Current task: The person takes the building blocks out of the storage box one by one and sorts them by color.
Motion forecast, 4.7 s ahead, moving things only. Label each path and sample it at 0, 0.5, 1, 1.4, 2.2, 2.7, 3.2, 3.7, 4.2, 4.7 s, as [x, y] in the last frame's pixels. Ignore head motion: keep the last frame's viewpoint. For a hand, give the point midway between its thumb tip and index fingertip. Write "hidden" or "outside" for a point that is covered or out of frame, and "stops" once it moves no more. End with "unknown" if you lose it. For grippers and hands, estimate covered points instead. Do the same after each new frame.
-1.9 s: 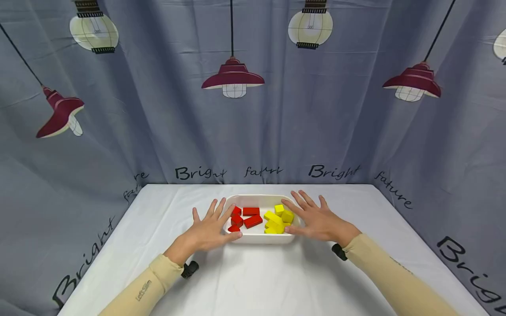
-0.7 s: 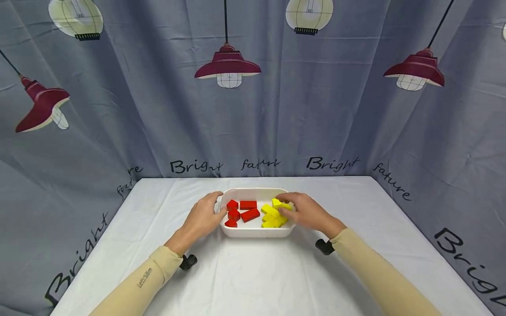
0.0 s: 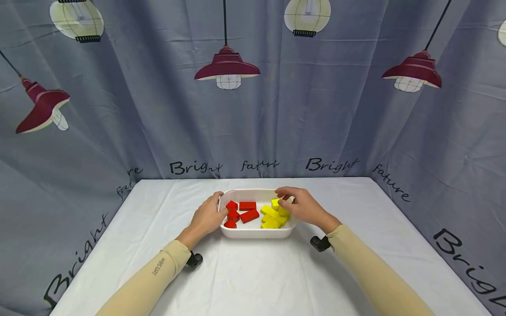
yellow cube block: [285, 211] [285, 211] [285, 211] [285, 211] [285, 211] [285, 211] [283, 211] [283, 210] [279, 208] [277, 202]
right hand: [283, 198] [284, 187] [284, 189] [283, 197] [284, 208] [286, 209] [288, 208] [287, 208] [283, 206] [283, 200]

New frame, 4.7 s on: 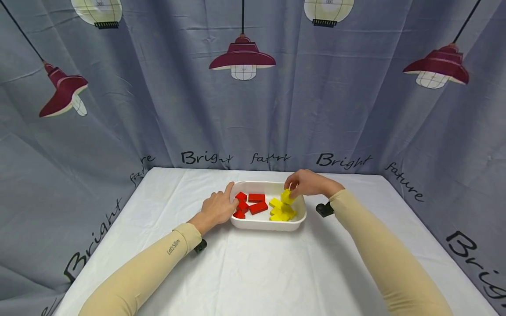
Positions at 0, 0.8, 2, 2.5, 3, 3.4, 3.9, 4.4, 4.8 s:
yellow cube block: [288, 197] [309, 189] [313, 194] [309, 195] [310, 195] [309, 196] [309, 196] [309, 196] hidden
right hand: [294, 195] [314, 189] [317, 193] [313, 194] [315, 193] [314, 189] [307, 185] [299, 187] [294, 190]

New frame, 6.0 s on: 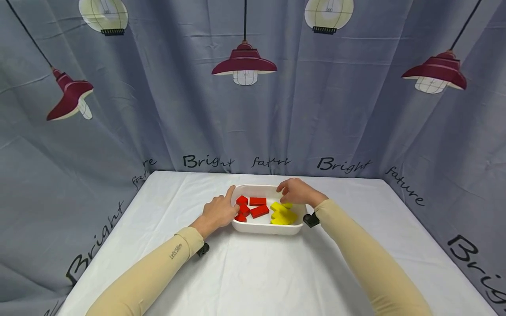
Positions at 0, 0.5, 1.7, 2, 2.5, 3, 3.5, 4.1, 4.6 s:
right hand: [284, 198] [287, 198] [290, 204] [289, 204] [289, 206] [292, 206] [291, 208] [292, 206] [290, 202]

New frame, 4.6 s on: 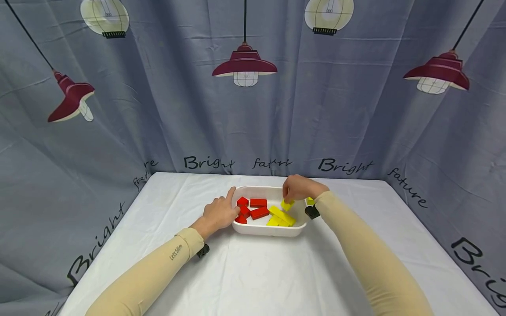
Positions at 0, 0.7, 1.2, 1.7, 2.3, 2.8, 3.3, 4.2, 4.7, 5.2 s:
yellow cube block: [287, 205] [295, 190] [312, 187] [321, 190] [326, 198] stops
right hand: [291, 203] [301, 188] [319, 184] [329, 188] [332, 197] [330, 198] [332, 199] [332, 196] [327, 191] [315, 185]

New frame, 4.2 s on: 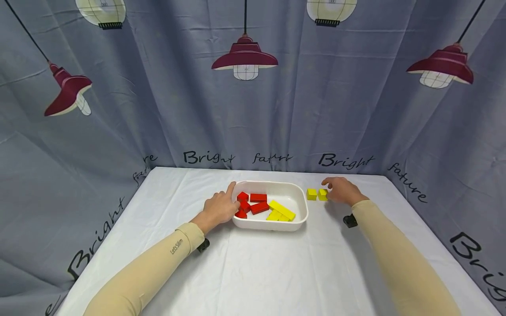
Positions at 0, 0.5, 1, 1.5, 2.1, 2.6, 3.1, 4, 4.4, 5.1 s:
long yellow bar block: [282, 210] [282, 210] [282, 210] [282, 210] [282, 210] [282, 210] [284, 213] [286, 211] [287, 209] [290, 200]
right hand: [333, 192] [327, 187] [316, 180] [292, 185] [273, 196] [274, 202] [277, 206] [279, 204] [282, 200] [294, 190]

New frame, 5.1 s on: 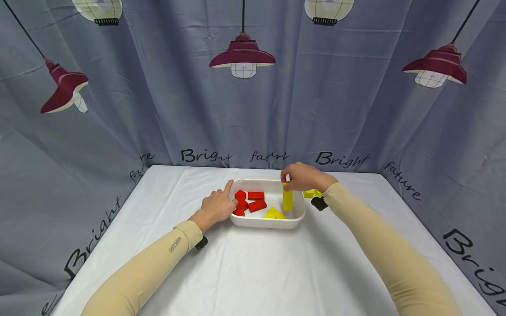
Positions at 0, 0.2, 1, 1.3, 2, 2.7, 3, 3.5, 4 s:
long yellow bar block: [287, 197] [290, 193] [314, 177] [328, 176] [350, 186] [346, 196] [343, 196] [340, 195] [338, 194]
right hand: [291, 188] [296, 184] [326, 170] [341, 170] [362, 182] [363, 195] [359, 196] [356, 196] [355, 193]

